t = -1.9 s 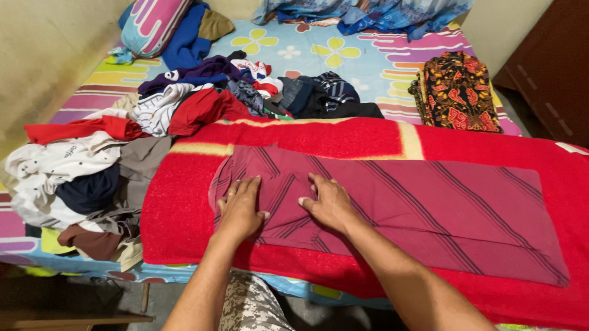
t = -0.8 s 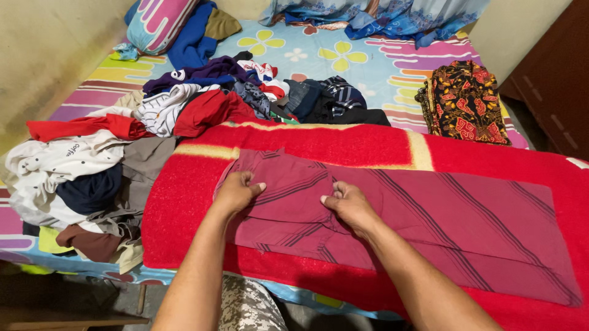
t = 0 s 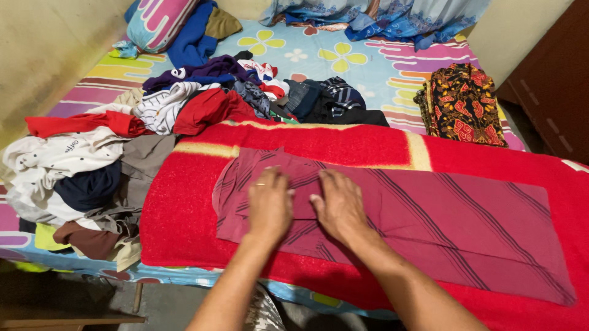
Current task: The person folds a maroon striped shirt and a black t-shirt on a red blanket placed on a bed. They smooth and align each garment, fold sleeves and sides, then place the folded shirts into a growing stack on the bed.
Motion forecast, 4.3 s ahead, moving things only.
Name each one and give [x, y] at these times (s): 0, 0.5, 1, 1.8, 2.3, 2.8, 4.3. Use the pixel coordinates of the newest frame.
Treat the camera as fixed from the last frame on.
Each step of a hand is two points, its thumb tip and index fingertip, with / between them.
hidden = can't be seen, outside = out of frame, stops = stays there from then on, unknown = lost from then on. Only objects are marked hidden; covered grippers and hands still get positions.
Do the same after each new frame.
maroon striped shirt: [394, 223] [383, 216] [357, 217] [370, 218] [382, 220] [394, 216] [304, 186]
left hand: [285, 193]/[284, 179] [310, 202]/[299, 181] [393, 220]/[386, 191] [384, 195]/[373, 172] [369, 224]/[366, 200] [375, 219]/[372, 198] [264, 169]/[270, 143]
right hand: [314, 197]/[324, 172] [365, 209]/[378, 183] [504, 218]/[524, 202] [529, 247]/[531, 213] [550, 237]/[546, 203] [569, 215]/[568, 167] [251, 178]/[254, 133]

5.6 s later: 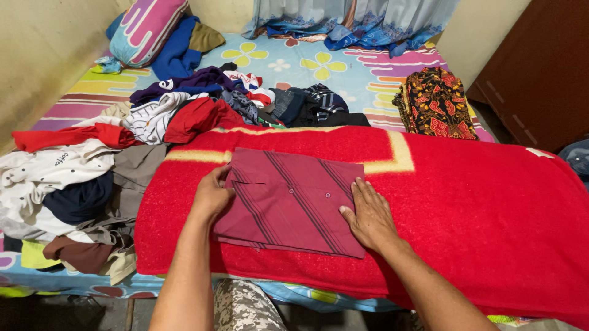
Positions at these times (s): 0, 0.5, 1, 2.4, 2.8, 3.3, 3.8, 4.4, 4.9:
left hand: [236, 189]/[231, 165] [242, 186]/[237, 167] [238, 188]/[236, 174] [243, 166]/[231, 162] [241, 151]/[233, 157] [270, 151]/[262, 145] [288, 167]/[278, 153] [295, 203]/[284, 181] [279, 214]/[261, 194]
right hand: [342, 207]/[357, 182] [342, 207]/[356, 183] [342, 208]/[356, 184] [345, 205]/[361, 181] [359, 167]/[359, 165] [361, 165]/[362, 169] [360, 167]/[363, 174] [319, 216]/[331, 187] [353, 201]/[374, 186]

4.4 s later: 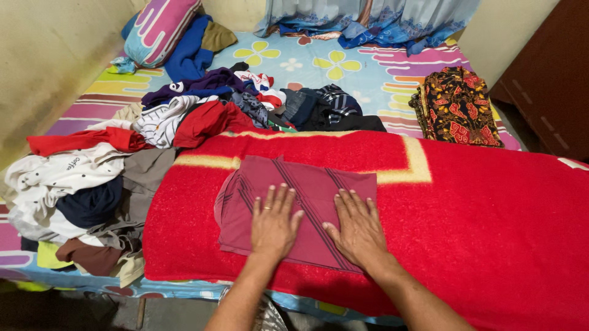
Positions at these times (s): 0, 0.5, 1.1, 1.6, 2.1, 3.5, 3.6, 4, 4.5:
maroon striped shirt: [300, 213] [299, 212] [271, 193] [319, 188] [362, 184] [381, 253] stops
left hand: [301, 210]/[290, 187] [285, 221]/[267, 200] [291, 178]/[283, 170] [307, 167]/[331, 157] [321, 178]/[348, 173] [350, 228]/[360, 212] [357, 222]/[359, 212] [362, 204]/[360, 200] [351, 223]/[364, 211]
right hand: [325, 224]/[339, 194] [362, 209]/[384, 194] [287, 221]/[276, 203] [381, 189]/[378, 191] [423, 211]/[425, 174] [399, 227]/[401, 217] [394, 221]/[397, 213] [395, 219]/[400, 214] [390, 217]/[396, 213]

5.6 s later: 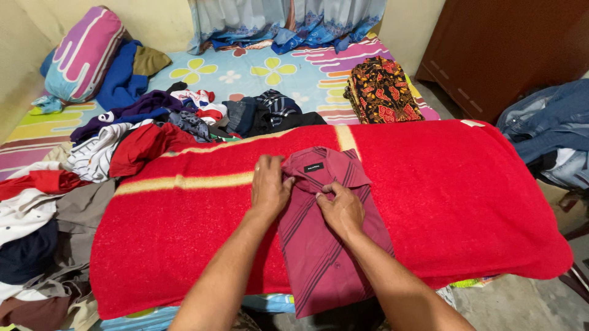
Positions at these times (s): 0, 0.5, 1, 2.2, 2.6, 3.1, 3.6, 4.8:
maroon striped shirt: [329, 232] [324, 228] [327, 228] [325, 220] [322, 217] [327, 220] [329, 227] [329, 230]
left hand: [290, 180]/[281, 160] [271, 167]/[279, 173] [286, 172]/[290, 164] [294, 168]/[296, 162] [293, 154]/[288, 161] [302, 179]/[310, 175] [313, 188]/[311, 189] [315, 189]/[312, 186]
right hand: [319, 195]/[326, 192] [317, 197]/[321, 188] [310, 199]/[310, 178] [301, 161]/[303, 160] [298, 163]/[302, 163] [308, 162]/[307, 162] [357, 201]/[353, 202] [322, 193]/[322, 200]

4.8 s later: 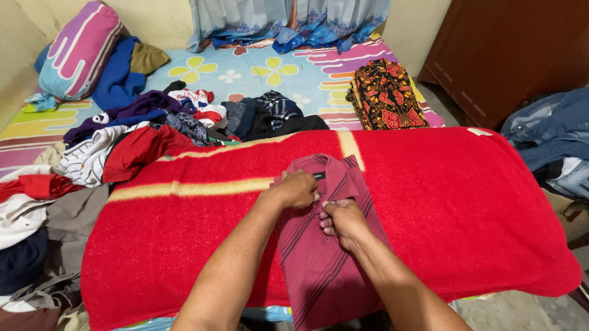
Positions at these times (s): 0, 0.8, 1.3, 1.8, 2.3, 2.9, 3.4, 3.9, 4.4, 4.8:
left hand: [317, 198]/[313, 195] [317, 197]/[319, 189] [316, 196]/[316, 191] [315, 193]/[316, 192] [313, 196]/[318, 194] [316, 196]/[319, 192] [321, 199]/[317, 196] [318, 197]/[318, 191] [320, 194]/[325, 184] [319, 198]/[328, 187]

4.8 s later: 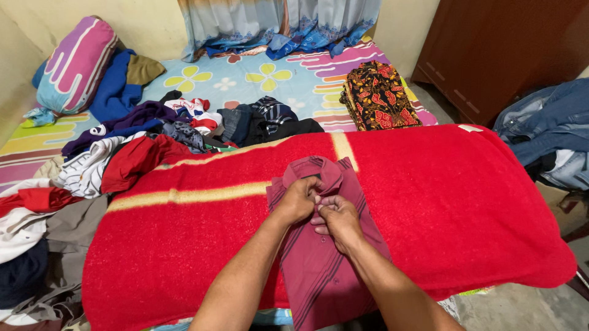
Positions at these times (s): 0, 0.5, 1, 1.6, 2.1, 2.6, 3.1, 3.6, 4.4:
left hand: [316, 201]/[324, 189] [318, 199]/[323, 189] [309, 181]/[310, 176] [302, 208]/[307, 200] [305, 198]/[307, 194] [309, 193]/[312, 185] [328, 202]/[321, 192] [332, 175]/[327, 179] [325, 155]/[317, 172]
right hand: [319, 204]/[318, 203] [320, 207]/[319, 205] [322, 210]/[322, 205] [321, 214]/[319, 204] [320, 213]/[320, 204] [317, 217]/[316, 203] [340, 195]/[333, 196] [336, 186]/[340, 178] [334, 187]/[341, 186]

